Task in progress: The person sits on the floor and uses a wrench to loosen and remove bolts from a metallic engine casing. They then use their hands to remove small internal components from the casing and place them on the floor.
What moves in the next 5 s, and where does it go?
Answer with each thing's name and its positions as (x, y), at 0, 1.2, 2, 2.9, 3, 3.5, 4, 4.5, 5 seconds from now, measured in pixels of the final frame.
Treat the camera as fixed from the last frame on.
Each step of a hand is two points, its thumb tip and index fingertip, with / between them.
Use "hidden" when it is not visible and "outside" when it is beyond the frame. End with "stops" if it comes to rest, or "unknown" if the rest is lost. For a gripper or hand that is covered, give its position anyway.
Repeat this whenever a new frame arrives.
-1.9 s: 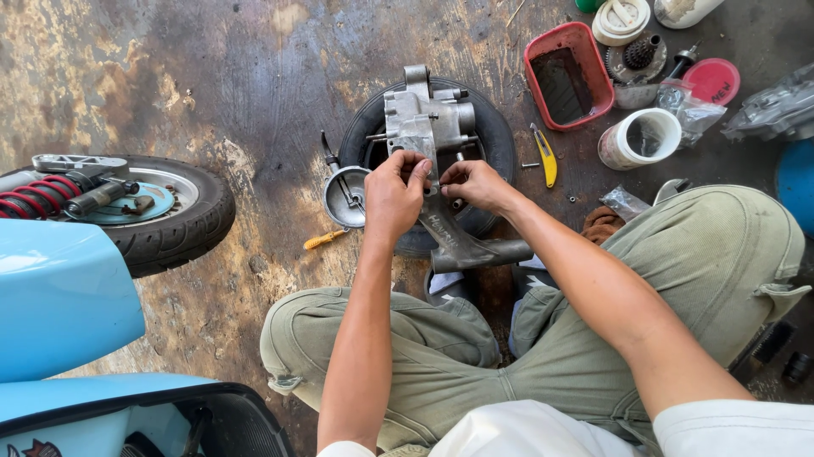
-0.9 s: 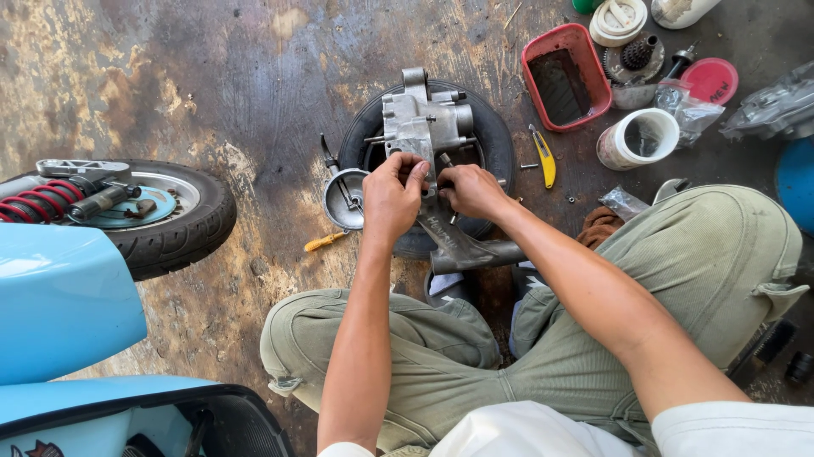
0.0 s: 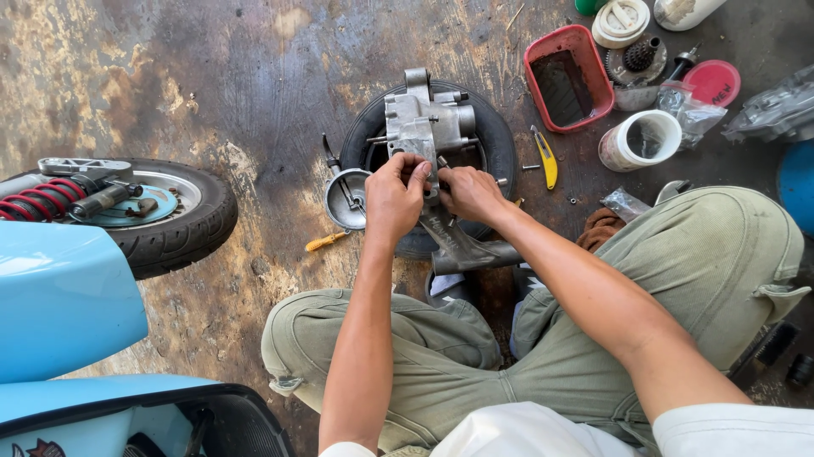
Y-shaped socket wrench: (464, 188) (474, 184) (583, 205) (598, 201) (594, 181) (504, 121) (471, 116) (455, 116) (475, 113)
left hand: (428, 166)/(429, 167) (429, 166)/(431, 168) (536, 208)/(529, 207) (538, 194)/(538, 190) (545, 181)/(541, 178) (441, 113)/(440, 109) (435, 105)/(438, 104) (394, 111)/(404, 104) (416, 117)/(426, 118)
right hand: (443, 194)/(446, 188) (453, 189)/(451, 182) (573, 203)/(573, 197) (595, 198)/(601, 191) (591, 175)/(596, 171) (499, 88)/(488, 104) (451, 109)/(447, 114) (433, 112)/(434, 121) (475, 127)/(476, 94)

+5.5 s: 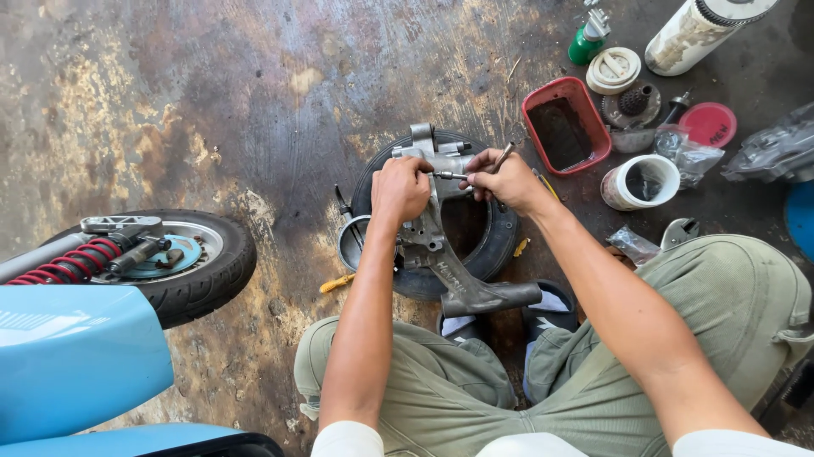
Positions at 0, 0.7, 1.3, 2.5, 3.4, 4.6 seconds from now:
right hand: (473, 181)/(468, 169) (468, 186)/(470, 175) (470, 173)/(470, 167) (484, 176)/(488, 159) (481, 181)/(470, 170) (490, 177)/(485, 148)

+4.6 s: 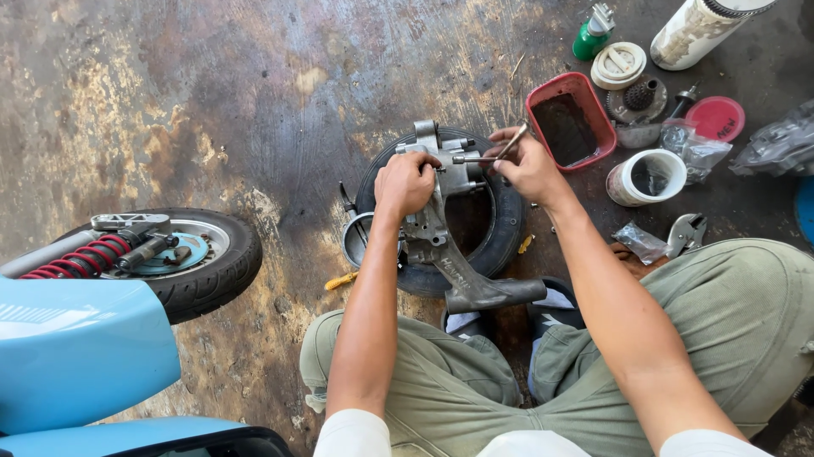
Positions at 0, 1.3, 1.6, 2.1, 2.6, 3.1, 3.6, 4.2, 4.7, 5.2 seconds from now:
Y-shaped socket wrench: (497, 156) (487, 165) (493, 172) (470, 177) stops
right hand: (498, 166)/(493, 137) (496, 176)/(483, 178) (482, 153)/(475, 160) (446, 168)/(445, 177) (444, 168)/(444, 179) (446, 170)/(444, 177) (445, 177)/(444, 176) (446, 175)/(445, 175) (448, 167)/(449, 184) (445, 173)/(444, 175)

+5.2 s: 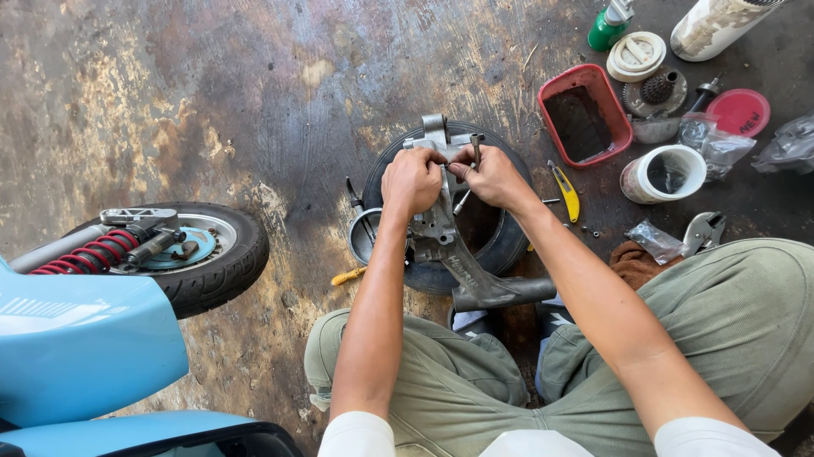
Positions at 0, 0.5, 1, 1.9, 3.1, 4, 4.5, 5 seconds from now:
Y-shaped socket wrench: (476, 174) (478, 174) (480, 174) (479, 174) (481, 178) (487, 176) (532, 170) (600, 303)
small dark bolt: (446, 165) (449, 165) (449, 166) (449, 167) (453, 170) (457, 168) (478, 158) (519, 260)
left hand: (433, 166)/(443, 167) (432, 166)/(442, 167) (433, 166)/(442, 168) (438, 167)/(442, 168) (446, 171)/(447, 166) (448, 172)/(451, 164) (474, 168)/(479, 143) (504, 259)/(508, 234)
right hand: (455, 170)/(453, 172) (455, 169)/(452, 172) (455, 174)/(453, 166) (453, 173)/(451, 168) (456, 177)/(455, 164) (462, 174)/(459, 161) (488, 169)/(484, 151) (540, 287)/(536, 271)

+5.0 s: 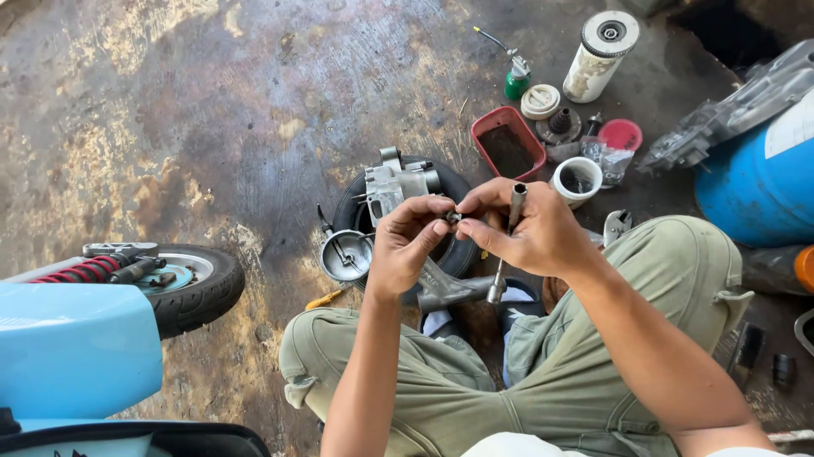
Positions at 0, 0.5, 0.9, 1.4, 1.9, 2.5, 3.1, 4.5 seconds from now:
Y-shaped socket wrench: (511, 231) (520, 249) (524, 243) (560, 207) (567, 246) (548, 262) (536, 259) (523, 272)
small dark bolt: (454, 217) (466, 226) (473, 223) (514, 206) (526, 236) (534, 255) (520, 250) (507, 264)
left hand: (445, 225)/(446, 206) (456, 234)/(454, 214) (467, 229)/(464, 209) (507, 211)/(509, 199) (508, 280)/(504, 275) (502, 270)/(496, 263) (506, 256)/(507, 252) (495, 246)/(495, 241)
right hand: (469, 227)/(464, 213) (479, 239)/(471, 221) (487, 234)/(481, 227) (533, 213)/(531, 207) (550, 248)/(552, 240) (539, 264)/(538, 255) (527, 255)/(524, 250) (516, 269)/(519, 265)

